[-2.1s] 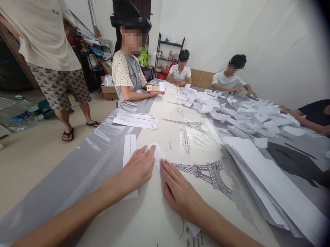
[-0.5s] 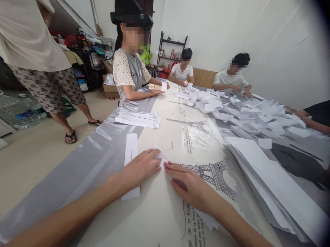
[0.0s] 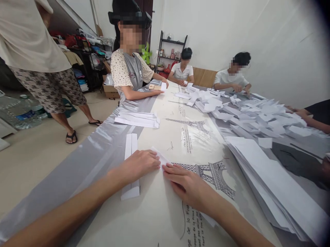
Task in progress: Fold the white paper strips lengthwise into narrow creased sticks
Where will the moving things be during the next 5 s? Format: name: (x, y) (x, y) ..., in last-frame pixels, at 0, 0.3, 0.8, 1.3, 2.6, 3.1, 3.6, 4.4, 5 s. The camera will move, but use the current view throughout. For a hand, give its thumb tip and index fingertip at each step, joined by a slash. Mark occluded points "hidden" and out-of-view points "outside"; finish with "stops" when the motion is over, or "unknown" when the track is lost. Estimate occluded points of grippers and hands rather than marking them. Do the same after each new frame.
white paper strip: (175, 178) (177, 176) (178, 171) (178, 171) (176, 172) (179, 185) (179, 185) (177, 185) (176, 186)
right hand: (173, 180)/(159, 178) (177, 178)/(166, 177) (182, 180)/(168, 175) (180, 179)/(168, 178) (177, 181)/(169, 179) (185, 189)/(176, 181) (185, 199)/(174, 184) (194, 227)/(179, 204) (176, 181)/(171, 182)

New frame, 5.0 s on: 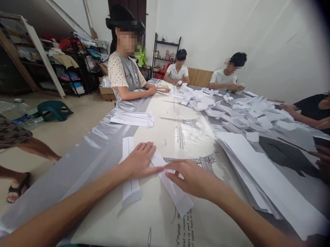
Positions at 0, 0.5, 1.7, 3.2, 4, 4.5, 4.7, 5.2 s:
white paper strip: (168, 178) (166, 177) (167, 179) (168, 160) (175, 170) (176, 174) (177, 176) (177, 179)
left hand: (163, 169)/(158, 151) (164, 170)/(157, 152) (162, 170)/(154, 145) (158, 158)/(155, 163) (171, 172)/(169, 182) (171, 168)/(165, 161) (170, 165)/(164, 151) (171, 169)/(162, 155)
right hand: (167, 173)/(163, 175) (188, 195)/(168, 179) (165, 166)/(155, 160) (181, 162)/(173, 164) (177, 153)/(175, 145) (173, 160)/(173, 147) (172, 162)/(169, 145) (172, 164)/(163, 150)

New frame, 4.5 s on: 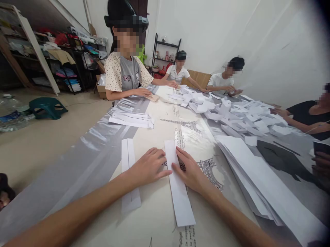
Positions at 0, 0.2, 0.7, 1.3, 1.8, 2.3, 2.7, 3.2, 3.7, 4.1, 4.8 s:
white paper strip: (177, 178) (179, 181) (179, 184) (178, 183) (178, 185) (176, 183) (174, 184) (175, 182) (175, 184) (165, 174) (165, 175)
left hand: (173, 172)/(166, 165) (171, 169)/(165, 154) (173, 173)/(163, 158) (169, 170)/(160, 163) (167, 166)/(162, 161) (160, 160)/(162, 156) (162, 161)/(163, 151) (162, 162)/(163, 151) (164, 165)/(163, 151) (160, 154)/(156, 148) (156, 155)/(156, 142)
right hand: (174, 164)/(174, 150) (173, 165)/(170, 148) (174, 168)/(165, 153) (178, 168)/(167, 161) (174, 169)/(164, 159) (167, 178)/(161, 160) (166, 181)/(161, 160) (165, 181)/(160, 162) (168, 180)/(164, 159) (169, 192)/(163, 165) (168, 196)/(159, 171)

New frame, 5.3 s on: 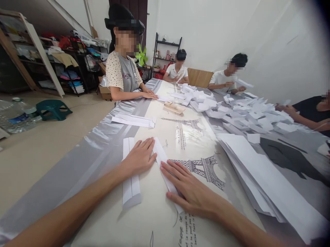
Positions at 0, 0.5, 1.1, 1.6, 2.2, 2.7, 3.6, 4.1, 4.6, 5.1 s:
white paper strip: (166, 172) (166, 172) (168, 171) (166, 169) (169, 173) (171, 176) (170, 159) (169, 167) (180, 177) (183, 177)
left hand: (156, 153)/(157, 141) (156, 153)/(156, 141) (166, 161)/(158, 141) (157, 144)/(154, 143) (154, 138)/(157, 138) (158, 164)/(164, 163) (157, 162)/(153, 167) (170, 165)/(167, 174) (170, 166)/(175, 164) (167, 170)/(170, 157)
right hand: (169, 196)/(160, 169) (174, 187)/(161, 174) (181, 224)/(169, 200) (181, 227)/(170, 202) (189, 242)/(176, 221) (183, 188)/(179, 176) (188, 158)/(180, 160) (190, 146)/(188, 139) (180, 159)/(174, 153) (179, 162)/(173, 148)

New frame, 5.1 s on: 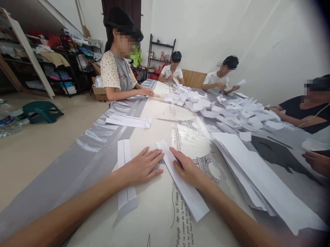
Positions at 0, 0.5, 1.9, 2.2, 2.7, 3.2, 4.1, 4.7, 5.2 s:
white paper strip: (179, 177) (178, 180) (173, 177) (172, 178) (172, 178) (173, 173) (165, 168) stops
left hand: (163, 171)/(167, 158) (162, 173)/(165, 159) (163, 172)/(167, 155) (161, 169)/(164, 154) (159, 167)/(165, 153) (159, 163)/(160, 151) (153, 153)/(150, 151) (152, 155)/(151, 152) (146, 152)/(151, 156)
right hand: (175, 162)/(169, 148) (172, 172)/(164, 158) (171, 174)/(160, 158) (172, 175)/(160, 158) (172, 174)/(160, 159) (173, 172)/(163, 157) (170, 174)/(158, 169) stops

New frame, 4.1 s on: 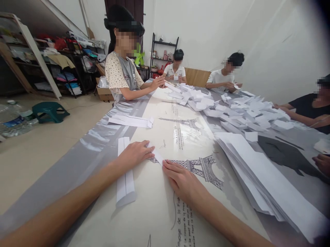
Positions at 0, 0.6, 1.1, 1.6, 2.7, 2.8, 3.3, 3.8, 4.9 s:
white paper strip: (167, 169) (167, 168) (168, 170) (168, 171) (164, 178) (164, 177) (165, 178) (167, 179) (163, 171)
left hand: (154, 153)/(152, 151) (153, 155)/(153, 152) (147, 152)/(153, 156) (146, 153)/(148, 157) (157, 159)/(150, 146) (158, 160)/(150, 146) (160, 162)/(150, 144) (160, 162)/(150, 144) (158, 170)/(157, 174)
right hand: (171, 174)/(159, 169) (170, 175)/(160, 172) (171, 175)/(159, 172) (171, 177)/(159, 172) (168, 190)/(158, 173) (168, 191)/(159, 174) (186, 222)/(173, 200) (195, 234)/(185, 219) (171, 171)/(171, 177)

